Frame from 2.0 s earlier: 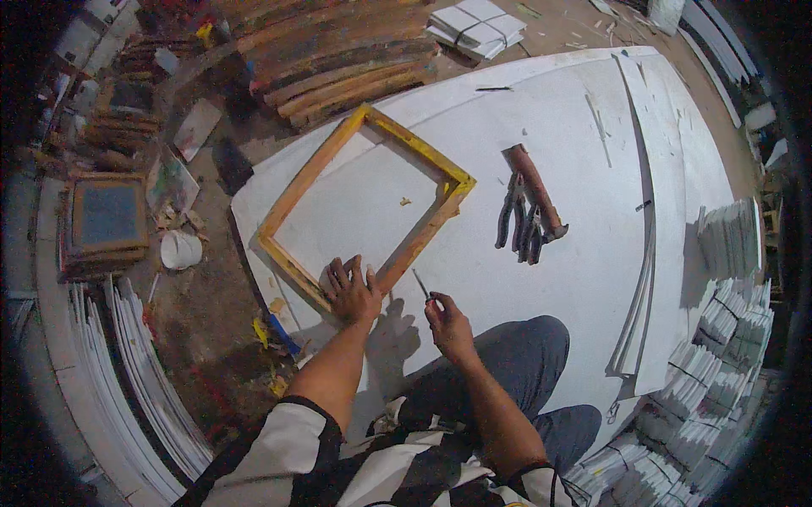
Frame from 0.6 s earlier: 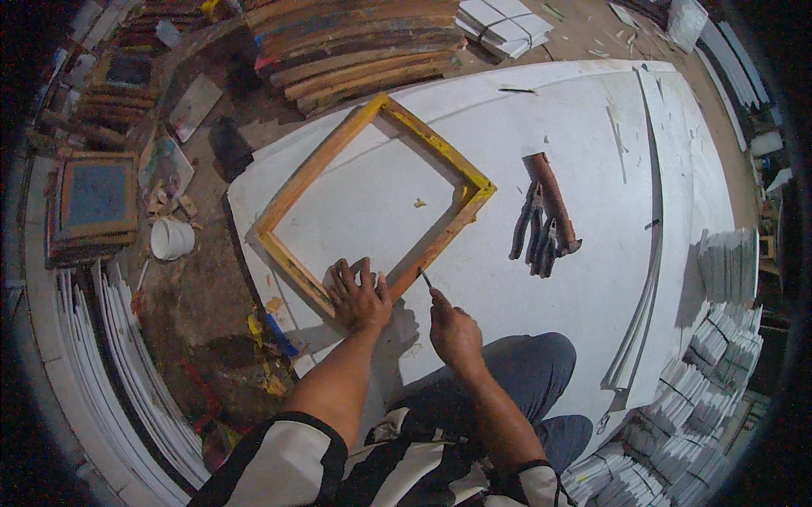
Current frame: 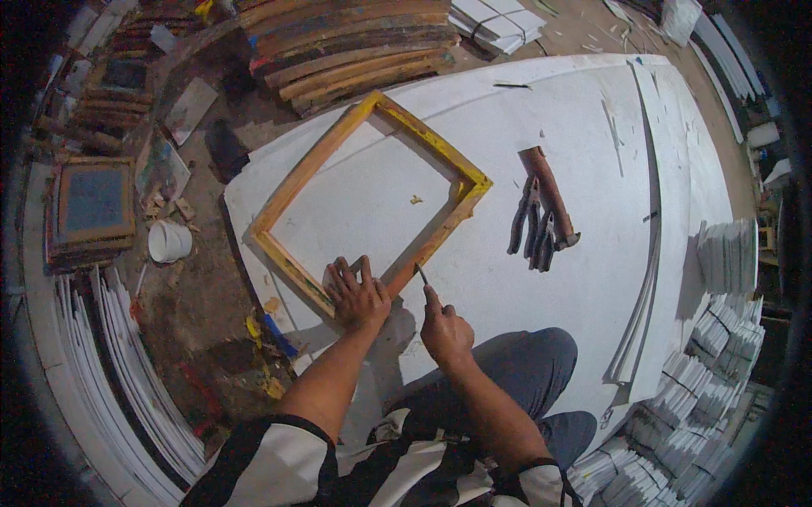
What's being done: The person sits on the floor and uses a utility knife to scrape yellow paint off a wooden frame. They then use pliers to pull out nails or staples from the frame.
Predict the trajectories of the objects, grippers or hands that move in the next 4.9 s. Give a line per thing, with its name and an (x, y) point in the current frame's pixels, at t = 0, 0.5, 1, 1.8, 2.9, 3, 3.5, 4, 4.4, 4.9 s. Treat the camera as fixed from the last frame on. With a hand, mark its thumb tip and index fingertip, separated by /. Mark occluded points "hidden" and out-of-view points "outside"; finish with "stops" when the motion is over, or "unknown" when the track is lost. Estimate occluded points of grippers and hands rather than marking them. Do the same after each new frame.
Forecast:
wooden frame with yellow paint: (370, 205) (372, 204) (372, 205) (371, 205) (370, 207) (372, 206) (371, 205) (370, 206) (369, 200) (376, 185)
red-handled screwdriver: (430, 293) (432, 302) (432, 302) (427, 302) (424, 303) (425, 302) (420, 304) (419, 312) (443, 315) (466, 302)
left hand: (375, 282)/(361, 257) (375, 282)/(362, 257) (373, 283)/(361, 258) (374, 283)/(362, 258) (375, 284)/(363, 257) (376, 284)/(363, 257) (376, 284)/(363, 257) (375, 283)/(362, 258) (385, 280)/(368, 266) (407, 269)/(390, 268)
right hand: (428, 312)/(431, 294) (436, 295)/(427, 288) (431, 316)/(431, 296) (424, 317)/(426, 301) (423, 318)/(424, 298) (423, 318)/(424, 298) (418, 317)/(419, 300) (423, 308)/(416, 298) (449, 311)/(440, 301) (463, 307)/(461, 294)

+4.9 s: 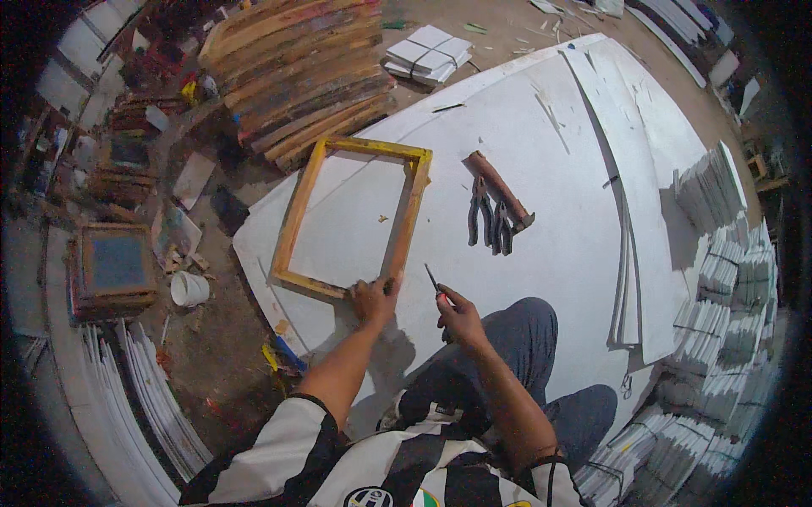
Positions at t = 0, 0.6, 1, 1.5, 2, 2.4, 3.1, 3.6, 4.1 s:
red-handled screwdriver: (440, 295) (427, 273) (428, 273) (424, 272) (428, 273) (429, 273) (427, 273) (428, 274) (425, 284)
left hand: (389, 281)/(376, 285) (367, 276)/(359, 278) stops
right hand: (436, 299)/(436, 290) (428, 283)/(426, 271) (430, 284)/(427, 272) (429, 284)/(422, 269) (434, 287)/(428, 272) (432, 284)/(427, 271) (429, 283)/(423, 267) (426, 283)/(423, 269) (431, 283)/(423, 277)

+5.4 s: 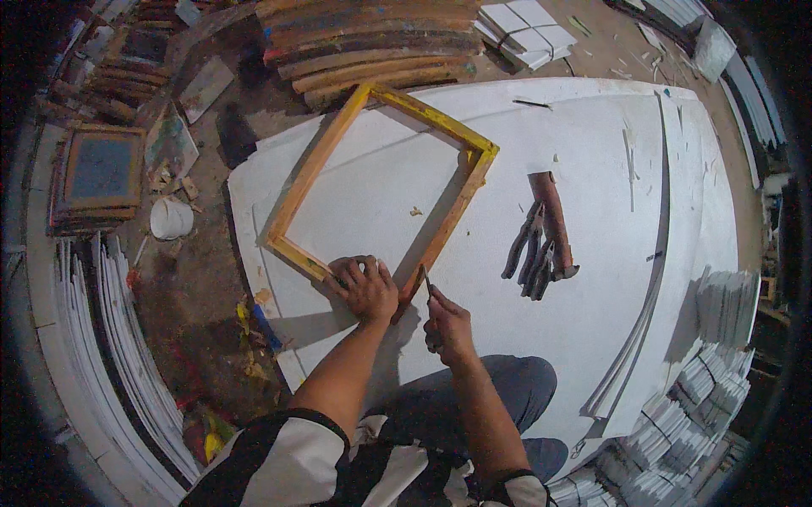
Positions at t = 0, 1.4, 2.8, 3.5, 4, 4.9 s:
red-handled screwdriver: (431, 302) (440, 299) (434, 304) (434, 305) (434, 323) (427, 312)
right hand: (432, 299)/(429, 288) (438, 315)/(440, 297) (432, 318)/(433, 301) (431, 320)/(430, 300) (437, 310)/(427, 302) (426, 328)/(427, 310)

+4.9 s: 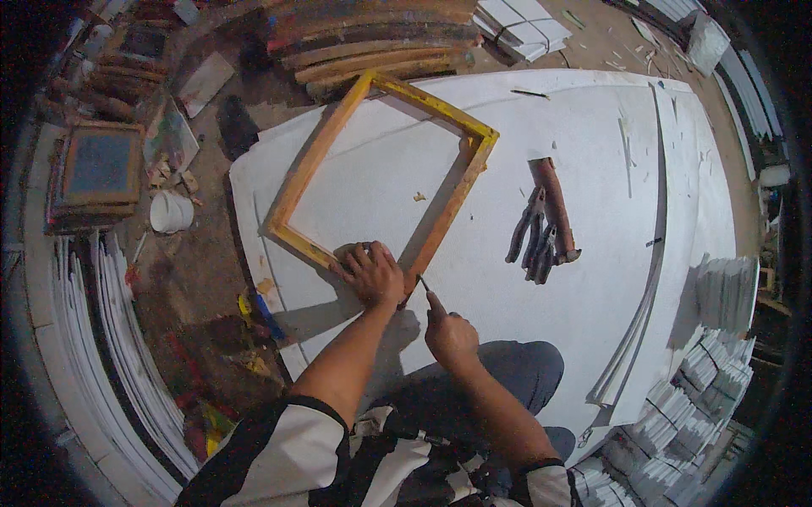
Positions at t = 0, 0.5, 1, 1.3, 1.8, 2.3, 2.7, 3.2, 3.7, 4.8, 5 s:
wooden frame with yellow paint: (382, 183) (384, 181) (377, 198) stops
red-handled screwdriver: (433, 299) (429, 314) (444, 320) (440, 314) (440, 312) (438, 311) (436, 315) (434, 314) (438, 321) (436, 322) (432, 324)
left hand: (384, 252)/(374, 247) (381, 248)/(370, 242) (381, 284)/(370, 277) (360, 251)/(349, 248) stops
right hand: (431, 316)/(433, 297) (434, 303)/(422, 293) (440, 328)/(442, 307) (440, 329)/(435, 308) (441, 325)/(437, 304) (442, 326)/(437, 305) (433, 327)/(429, 300) (429, 322)/(427, 306) (436, 334)/(437, 316) (433, 336)/(435, 316) (430, 325)/(425, 316)

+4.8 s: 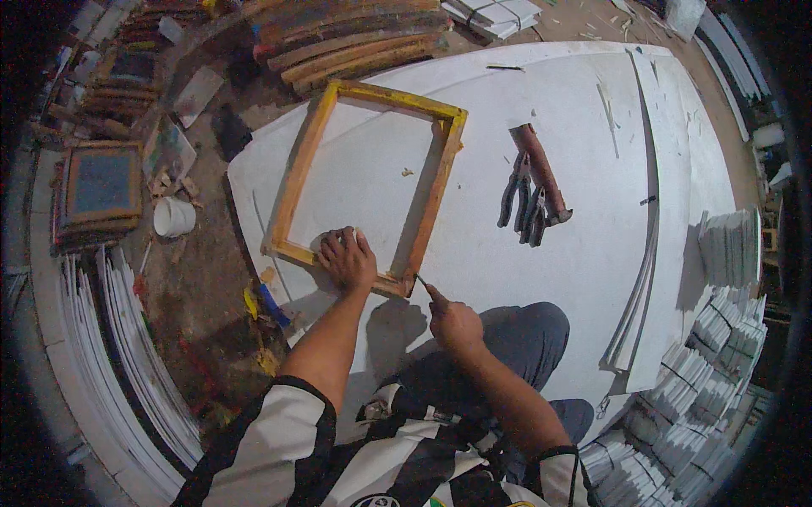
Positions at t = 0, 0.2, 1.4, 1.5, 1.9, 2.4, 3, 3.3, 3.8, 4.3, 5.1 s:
wooden frame with yellow paint: (370, 184) (370, 184) (372, 183) (369, 183) (370, 183) (369, 183) (369, 184) (369, 184) (369, 185) (355, 178) (331, 165)
red-handled screwdriver: (435, 295) (431, 298) (430, 299) (427, 299) (426, 308) (437, 304) (428, 308) (427, 307) (429, 310) (473, 294) (438, 251)
left hand: (358, 236)/(348, 231) (356, 235)/(347, 231) (357, 235)/(347, 231) (357, 236)/(347, 231) (355, 234)/(347, 232) (354, 235)/(347, 231) (354, 236)/(347, 234) (352, 235)/(346, 233) (353, 235)/(347, 233) (367, 278)/(356, 254) (368, 210)/(354, 210)
right hand: (434, 309)/(433, 290) (428, 298)/(424, 291) (426, 311)/(421, 289) (426, 313)/(421, 292) (427, 302)/(416, 297) (437, 318)/(432, 299) (425, 322)/(421, 298) (425, 321)/(422, 301) (432, 306)/(422, 305) (473, 297)/(466, 282) (433, 265)/(434, 245)

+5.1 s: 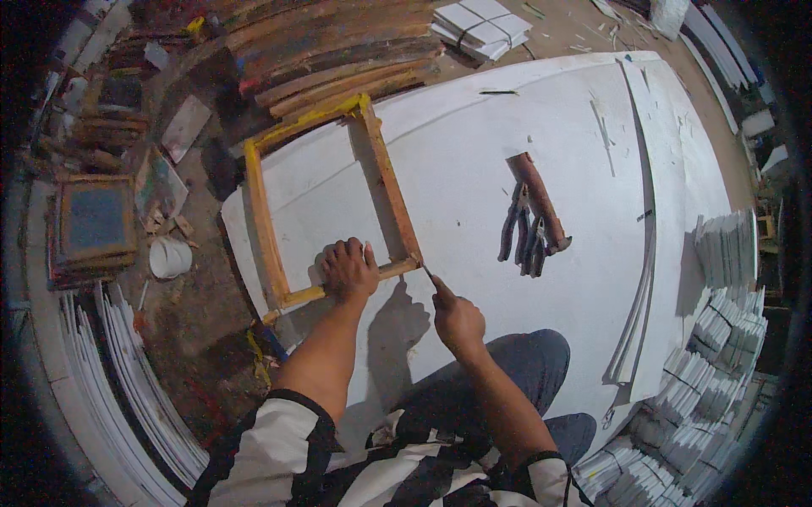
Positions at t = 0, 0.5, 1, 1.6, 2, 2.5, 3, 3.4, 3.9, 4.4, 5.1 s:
left hand: (368, 247)/(353, 248) (371, 251)/(356, 247) (371, 249)/(358, 245) (374, 252)/(363, 245) (371, 252)/(361, 245) (370, 251)/(361, 248) (372, 255)/(363, 248) (372, 258)/(364, 250) (373, 255)/(362, 250) (388, 261)/(373, 253) (413, 265)/(403, 259)

